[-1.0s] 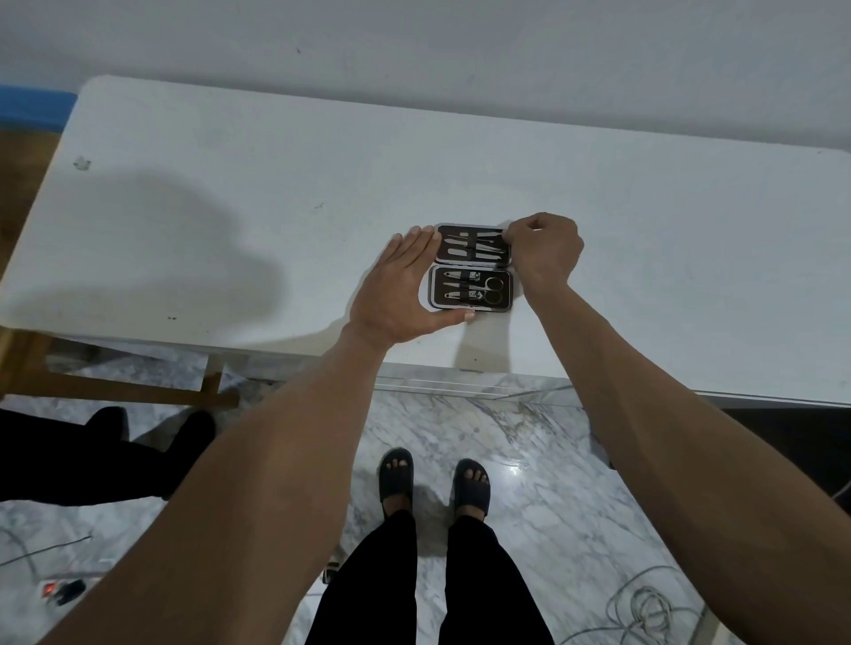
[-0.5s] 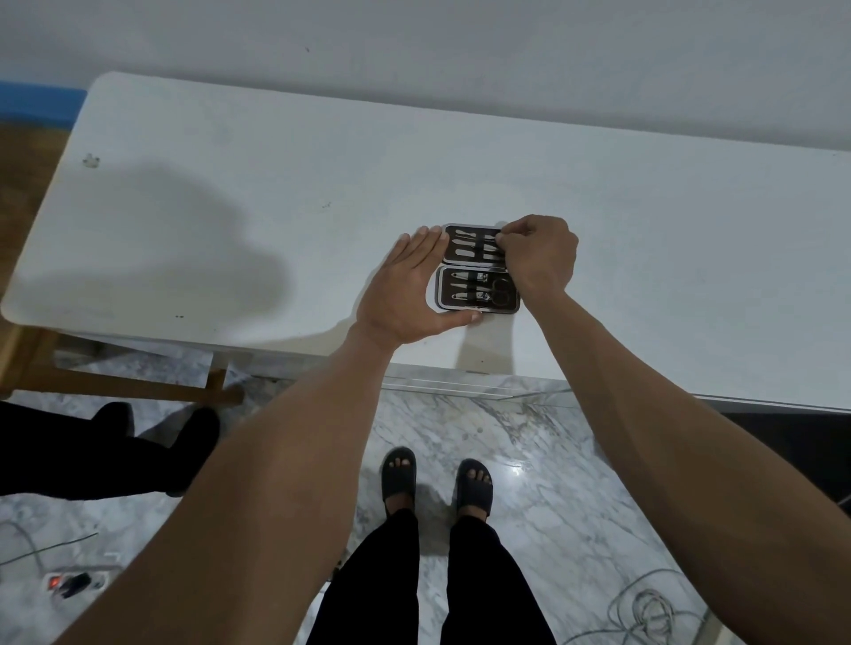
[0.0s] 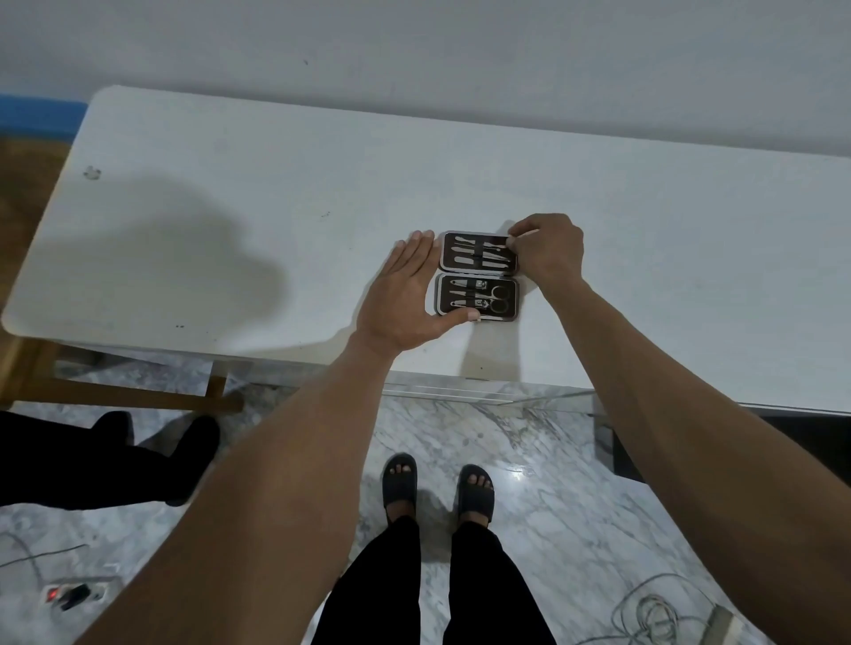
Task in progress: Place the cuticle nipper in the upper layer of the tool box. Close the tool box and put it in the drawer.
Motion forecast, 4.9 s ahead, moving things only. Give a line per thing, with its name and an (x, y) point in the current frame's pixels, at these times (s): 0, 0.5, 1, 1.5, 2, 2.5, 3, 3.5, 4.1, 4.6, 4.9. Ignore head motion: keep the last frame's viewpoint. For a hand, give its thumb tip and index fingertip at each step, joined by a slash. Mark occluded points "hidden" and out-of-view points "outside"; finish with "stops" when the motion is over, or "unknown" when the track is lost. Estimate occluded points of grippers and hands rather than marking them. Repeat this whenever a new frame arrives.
checkered manicure tool box: (477, 275) (480, 271) (478, 290) stops
white drawer: (463, 384) (463, 384) (463, 384) (463, 384) (463, 384) (463, 384) (458, 384) (459, 401) (458, 428) (454, 421) (454, 421)
left hand: (475, 309)/(433, 236) (476, 305)/(437, 233) (476, 318)/(434, 241) (456, 290)/(445, 254) (449, 313)/(432, 270) (411, 428)/(395, 386) (396, 409)/(374, 367) (399, 438)/(373, 389) (389, 500)/(366, 456) (387, 377)/(369, 342) (389, 325)/(365, 282)
right hand: (514, 240)/(511, 230) (522, 238)/(517, 234) (522, 312)/(511, 305) (491, 303)/(507, 271) (491, 309)/(515, 273) (505, 432)/(529, 388) (510, 425)/(537, 388) (509, 449)/(541, 405) (513, 517)/(539, 476) (525, 388)/(536, 356) (474, 319)/(493, 276)

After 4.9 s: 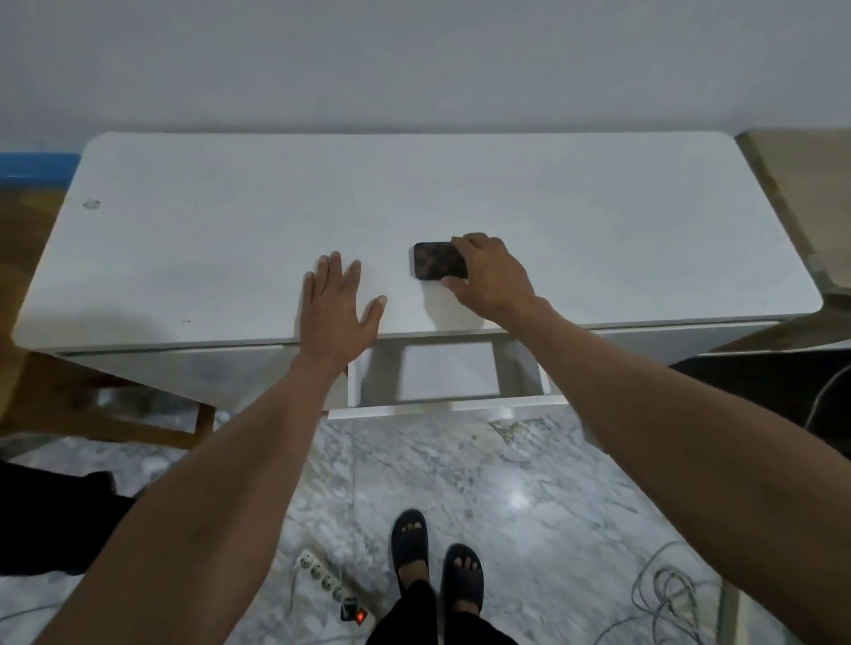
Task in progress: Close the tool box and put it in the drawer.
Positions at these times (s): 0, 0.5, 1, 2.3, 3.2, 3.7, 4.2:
checkered manicure tool box: (447, 261) (441, 260) (446, 313) (421, 367) (440, 394) stops
white drawer: (447, 384) (447, 384) (447, 384) (447, 384) (450, 394) (455, 411) (450, 382)
left hand: (376, 296)/(349, 267) (375, 296)/(348, 259) (375, 296)/(348, 261) (375, 295)/(344, 259) (381, 355)/(357, 322) (403, 449)/(369, 406) (402, 403)/(370, 361)
right hand: (448, 277)/(458, 242) (429, 282)/(438, 246) (437, 340)/(445, 288) (424, 393)/(425, 355) (485, 394)/(501, 359) (507, 452)/(524, 401) (498, 410)/(519, 360)

